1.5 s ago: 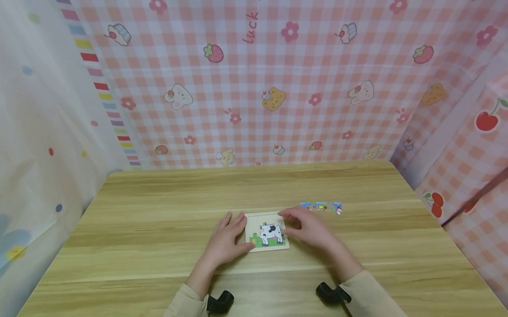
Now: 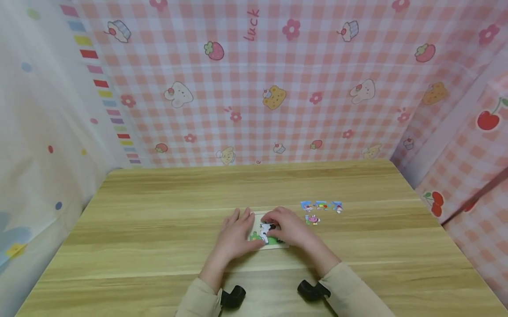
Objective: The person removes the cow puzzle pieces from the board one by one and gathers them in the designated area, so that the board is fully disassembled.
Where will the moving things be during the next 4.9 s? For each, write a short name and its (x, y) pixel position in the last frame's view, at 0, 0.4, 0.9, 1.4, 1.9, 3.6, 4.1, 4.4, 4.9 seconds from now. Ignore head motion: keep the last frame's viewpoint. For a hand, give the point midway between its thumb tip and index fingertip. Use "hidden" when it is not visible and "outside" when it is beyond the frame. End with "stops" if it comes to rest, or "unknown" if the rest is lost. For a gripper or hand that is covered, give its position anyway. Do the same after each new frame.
white cow-body puzzle piece: (266, 228) (266, 228) (266, 227) (266, 226) (266, 226) (329, 222) (327, 222) (327, 222) hidden
right hand: (263, 224) (262, 224) (262, 224) (263, 222) (263, 220) (322, 212) (321, 212) (321, 209) (307, 213)

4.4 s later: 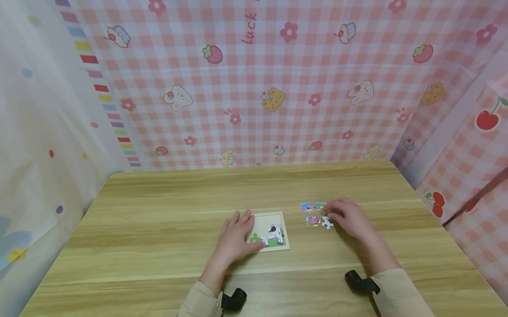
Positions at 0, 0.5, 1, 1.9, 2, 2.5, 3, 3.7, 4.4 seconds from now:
right hand: (321, 211) (307, 214) (285, 221) (270, 227) (269, 227) (270, 228) (270, 227) (271, 225) (273, 223)

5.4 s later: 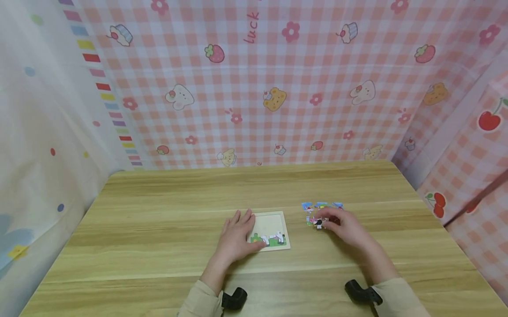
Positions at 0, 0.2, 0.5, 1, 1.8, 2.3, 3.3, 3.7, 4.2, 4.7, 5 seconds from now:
black-spotted cow-back puzzle piece: (321, 223) (330, 221) (338, 219) stops
right hand: (314, 218) (323, 216) (331, 214) (336, 213) (337, 211) (333, 207) (276, 224) (260, 231) (254, 233) (254, 235) (254, 237)

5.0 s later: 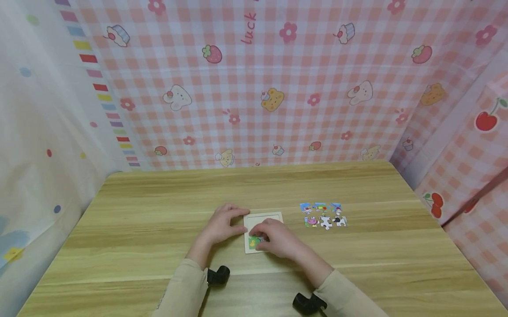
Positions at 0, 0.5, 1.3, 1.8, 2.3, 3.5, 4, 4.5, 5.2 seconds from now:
green grass puzzle piece with yellow flower: (254, 241) (254, 241) (256, 240) (264, 242) (290, 240) (313, 236) hidden hidden (314, 237)
right hand: (252, 238) (252, 237) (255, 233) (262, 234) (286, 234) (308, 225) (299, 226) (275, 230) (264, 236)

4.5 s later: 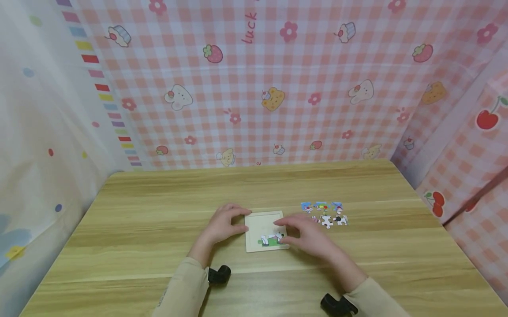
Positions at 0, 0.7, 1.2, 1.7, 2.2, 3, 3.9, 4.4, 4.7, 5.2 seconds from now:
cow front-legs puzzle piece: (268, 241) (267, 241) (267, 241) (267, 241) (266, 240) (267, 240) (268, 240) (279, 240) (291, 238) (320, 235)
right hand: (276, 229) (265, 235) (264, 236) (264, 237) (264, 237) (265, 236) (268, 233) (278, 234) (289, 232) (317, 229)

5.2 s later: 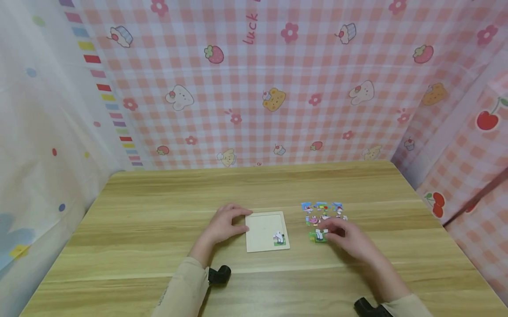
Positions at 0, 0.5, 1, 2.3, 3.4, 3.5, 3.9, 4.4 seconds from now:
cow front-legs puzzle piece: (321, 235) (332, 235) (331, 237) (331, 236) (331, 236) (331, 236) (331, 236) hidden
cow hind-legs puzzle piece: (279, 239) (279, 239) (279, 239) (279, 238) (278, 238) (278, 239) (282, 237) (319, 234)
right hand: (317, 229) (329, 229) (329, 229) (278, 233) (274, 236) (274, 235) (279, 231) (311, 226)

